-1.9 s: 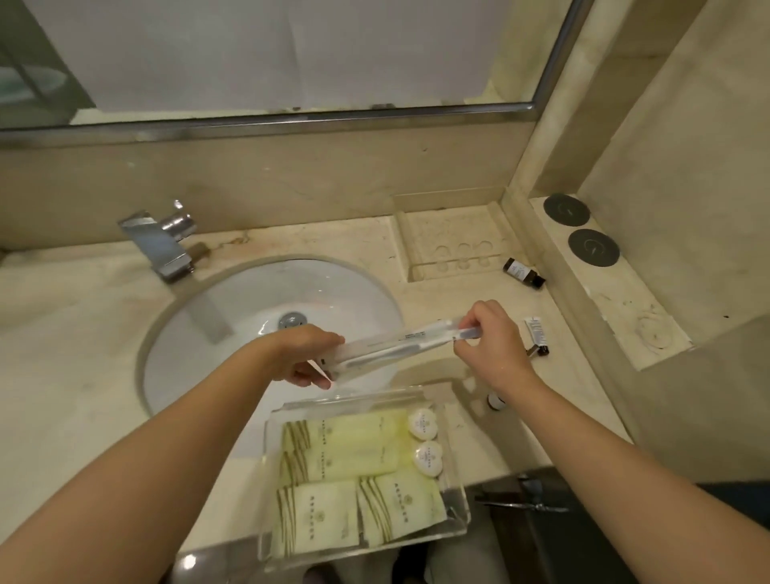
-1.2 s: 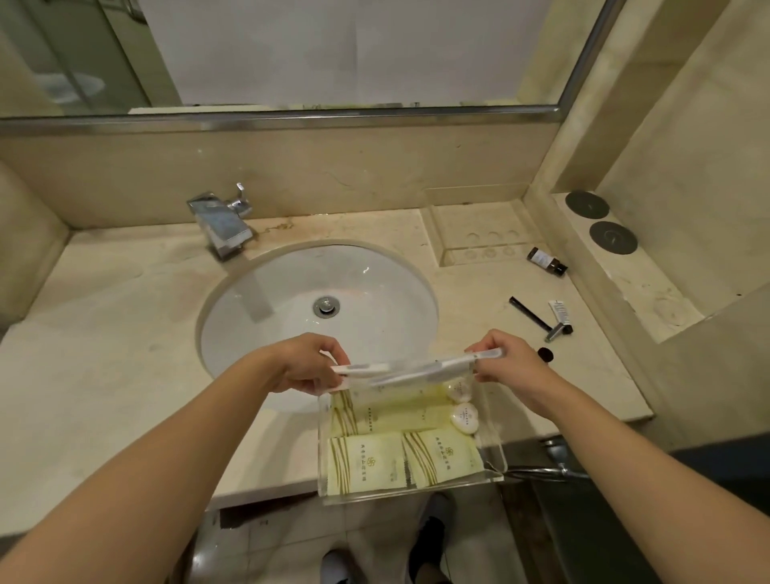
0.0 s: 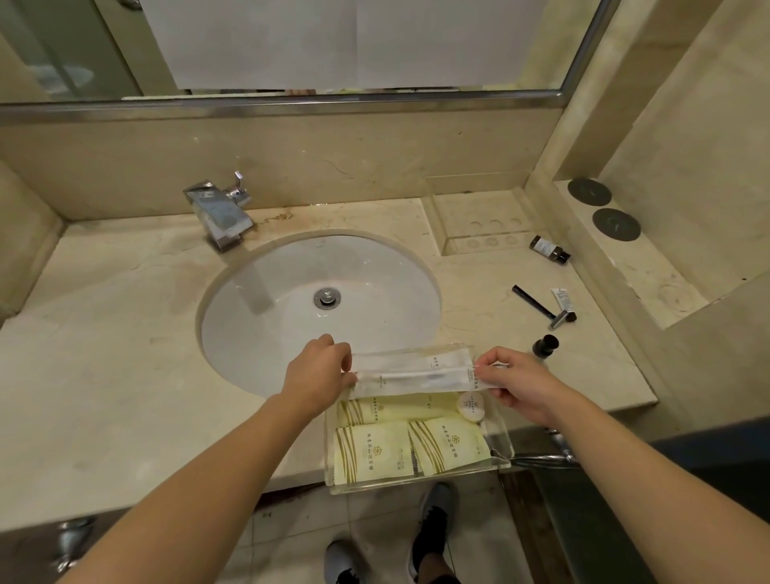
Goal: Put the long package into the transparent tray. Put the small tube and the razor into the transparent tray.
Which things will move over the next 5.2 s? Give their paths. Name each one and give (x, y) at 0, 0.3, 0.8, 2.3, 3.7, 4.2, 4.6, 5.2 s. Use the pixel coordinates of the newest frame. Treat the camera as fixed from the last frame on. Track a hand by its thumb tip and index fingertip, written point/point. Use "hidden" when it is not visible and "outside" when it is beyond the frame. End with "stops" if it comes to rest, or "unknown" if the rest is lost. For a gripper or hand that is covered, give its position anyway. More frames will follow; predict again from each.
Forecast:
long white toothbrush package: (421, 379) (420, 399) (402, 403) (417, 397) stops
small white tube with black cap: (563, 302) (563, 302) (563, 302) (563, 302) (566, 281) (517, 270) (452, 296) (395, 359)
dark blue razor: (538, 305) (538, 305) (538, 305) hidden (543, 299) (512, 278) (435, 312) (429, 393)
left hand: (357, 368)/(347, 362) (347, 373)/(341, 368) (342, 366)/(340, 364) (423, 308)/(414, 305) (518, 292)/(525, 295) (495, 280)/(502, 273) (435, 302)/(433, 300) (378, 375)/(377, 355)
right hand: (473, 375)/(475, 373) (467, 384)/(466, 380) (442, 385)/(449, 373) (537, 286)/(530, 289) (560, 288)/(569, 292) (513, 275)/(515, 268) (445, 306)/(440, 292) (438, 366)/(443, 365)

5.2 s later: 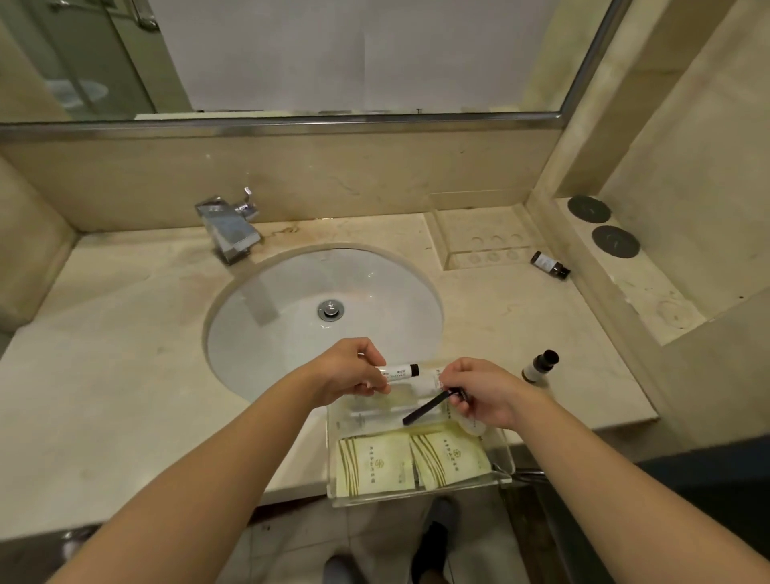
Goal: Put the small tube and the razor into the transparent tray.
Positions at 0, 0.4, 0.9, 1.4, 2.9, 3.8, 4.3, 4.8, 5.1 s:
small white tube with black cap: (397, 372) (404, 431) (409, 442) (395, 431) (440, 434) (440, 430) (439, 437) stops
dark blue razor: (431, 406) (442, 419) (453, 416) (439, 450) (451, 452) (448, 453) (451, 460) stops
left hand: (381, 387)/(379, 367) (387, 437)/(389, 419) (390, 454)/(402, 438) (375, 442)/(385, 425) (432, 441)/(430, 427) (403, 425)/(389, 400) (389, 461)/(375, 415) stops
right hand: (439, 379)/(444, 378) (459, 407)/(457, 395) (464, 422)/(467, 419) (452, 466)/(461, 452) (470, 447)/(466, 439) (440, 458)/(455, 430) (457, 433)/(443, 423) (460, 428)/(452, 423) (453, 434)/(453, 431)

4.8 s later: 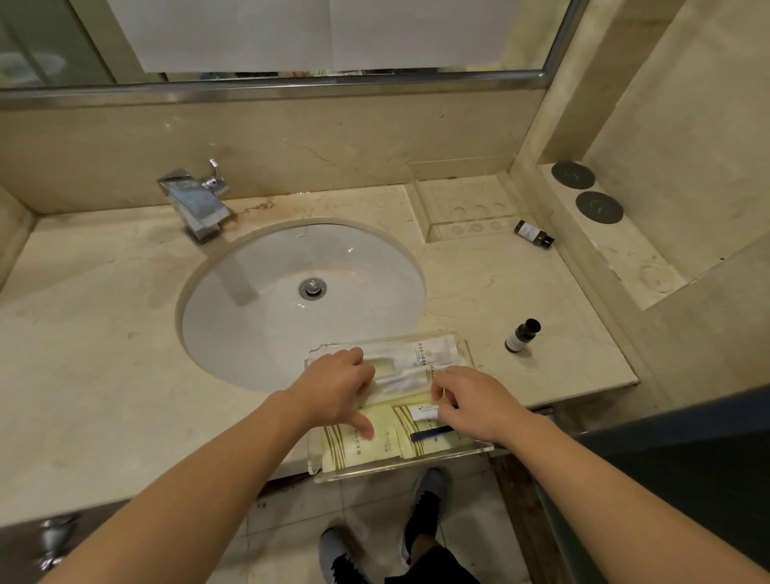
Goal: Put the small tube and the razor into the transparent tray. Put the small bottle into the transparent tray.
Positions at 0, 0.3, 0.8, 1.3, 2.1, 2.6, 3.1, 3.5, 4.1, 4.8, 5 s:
small white tube with black cap: (426, 413) (423, 411) (431, 403) (449, 400) stops
small dark bottle with white label: (534, 235) (534, 235) (534, 235) (534, 235) (539, 233) (533, 250) (482, 257) (407, 313) (352, 399) stops
small dark bottle with white label: (522, 336) (522, 336) (522, 336) (536, 306) (554, 265) (559, 263) (534, 274) (464, 312) (401, 399) (368, 422) (366, 422)
left hand: (373, 435)/(358, 391) (368, 437)/(352, 391) (396, 383)/(370, 365) (457, 293)/(450, 293) (525, 239)/(535, 222) (519, 240)/(527, 230) (482, 258)/(480, 251) (402, 319)/(405, 308) (341, 402)/(326, 407) (338, 408)/(343, 390) (336, 407)/(343, 389)
right hand: (442, 401)/(434, 397) (435, 407)/(435, 404) (440, 383)/(443, 388) (507, 317)/(527, 299) (550, 262)/(557, 265) (557, 271)/(560, 259) (531, 278)/(532, 272) (454, 321)/(462, 311) (394, 412)/(403, 396) (365, 424)/(368, 405) (361, 424)/(366, 405)

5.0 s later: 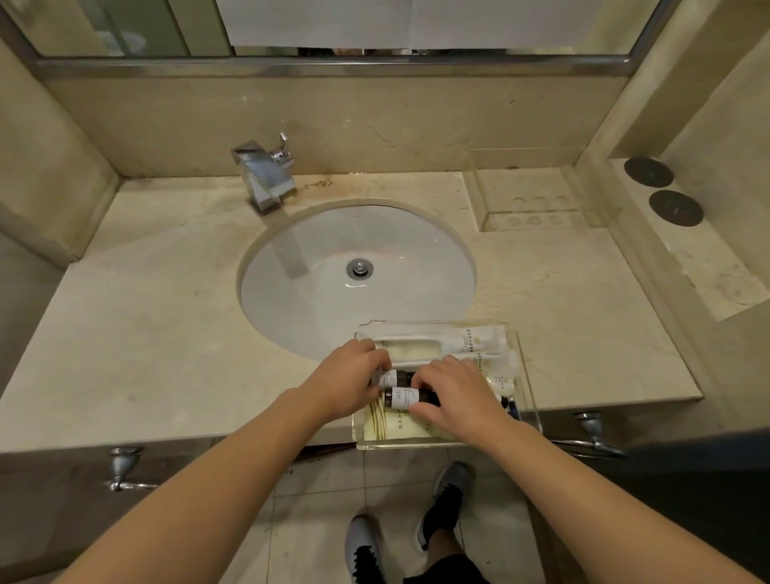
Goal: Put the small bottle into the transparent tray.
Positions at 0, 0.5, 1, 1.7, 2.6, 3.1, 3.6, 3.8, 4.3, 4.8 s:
small white tube with black cap: (502, 388) hidden hidden (492, 397) (490, 423) stops
dark blue razor: (511, 408) (511, 408) (511, 408) (511, 408) (481, 410) (485, 409) (504, 406) stops
small dark bottle with white label: (393, 379) (394, 380) (398, 382) (418, 380) (416, 382) (416, 386) (404, 384) (408, 386) (393, 388) (393, 388)
small dark bottle with white label: (410, 399) (445, 382) (446, 383) (446, 385) (446, 385) (446, 385) (450, 389) (452, 389) (463, 385) (463, 385)
left hand: (382, 381)/(390, 365) (381, 378)/(391, 362) (392, 387)/(396, 362) (436, 386)/(429, 367) (429, 389)/(429, 368) (432, 399)/(430, 370) (405, 389)/(409, 371) (410, 393)/(414, 376) (370, 341)/(360, 327) (394, 444)/(367, 332)
right hand: (406, 400)/(412, 383) (444, 382)/(444, 366) (455, 394)/(463, 359) (488, 399)/(490, 383) (487, 419)/(485, 403) (482, 424)/(483, 407) (470, 388)/(467, 374) (462, 389)/(465, 374) (501, 351)/(513, 348) (521, 364)/(522, 374)

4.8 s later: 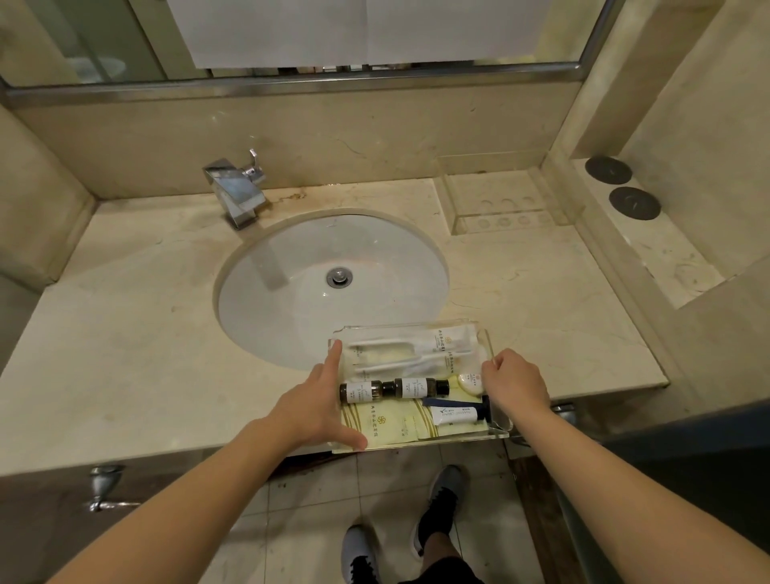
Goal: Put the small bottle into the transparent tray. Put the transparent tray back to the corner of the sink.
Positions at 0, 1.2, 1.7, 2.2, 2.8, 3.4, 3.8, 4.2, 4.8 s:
small dark bottle with white label: (367, 391) (369, 383) (364, 385) (366, 386) (380, 378) stops
transparent tray with toiletries: (416, 387) (416, 387) (416, 387) (416, 387) (416, 387) (419, 375) (470, 329) (521, 282) (513, 261)
left hand: (369, 446)/(340, 338) (355, 376)/(335, 372) (357, 398)/(357, 375) (360, 393)/(361, 373) (368, 387)/(353, 354) (340, 365)/(344, 359) (394, 309)/(403, 304) (452, 259)/(457, 256) (451, 230)/(453, 235)
right hand: (491, 361)/(493, 371) (497, 362)/(495, 379) (497, 363)/(495, 383) (498, 365)/(495, 385) (495, 365)/(494, 386) (498, 365)/(498, 381) (549, 328)/(545, 345) (596, 289)/(591, 303) (581, 265)/(578, 277)

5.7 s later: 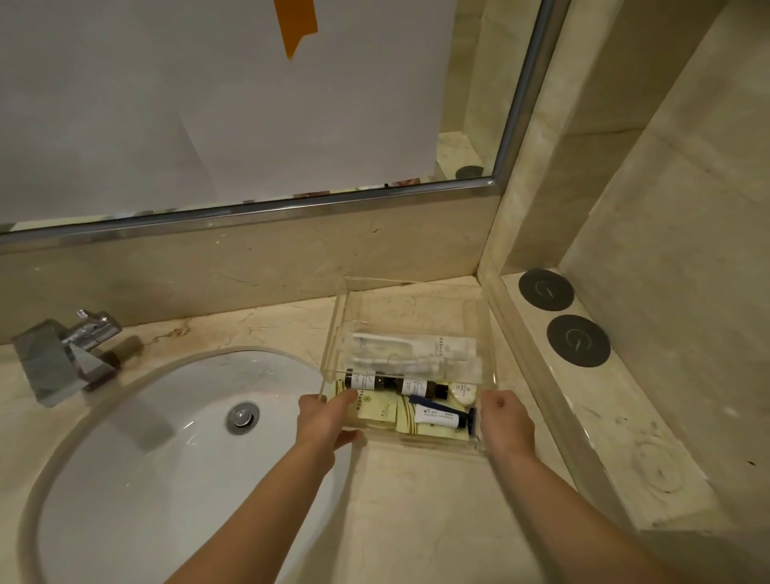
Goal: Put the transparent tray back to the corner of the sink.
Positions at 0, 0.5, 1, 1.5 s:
transparent tray with toiletries: (407, 385) (410, 355) (416, 326) (426, 315)
left hand: (356, 393)/(333, 399) (354, 366)/(337, 375) (356, 356)/(340, 358) (379, 335)/(358, 349)
right hand: (488, 391)/(481, 405) (481, 385)/(472, 399) (476, 354)/(487, 363) (482, 329)/(512, 342)

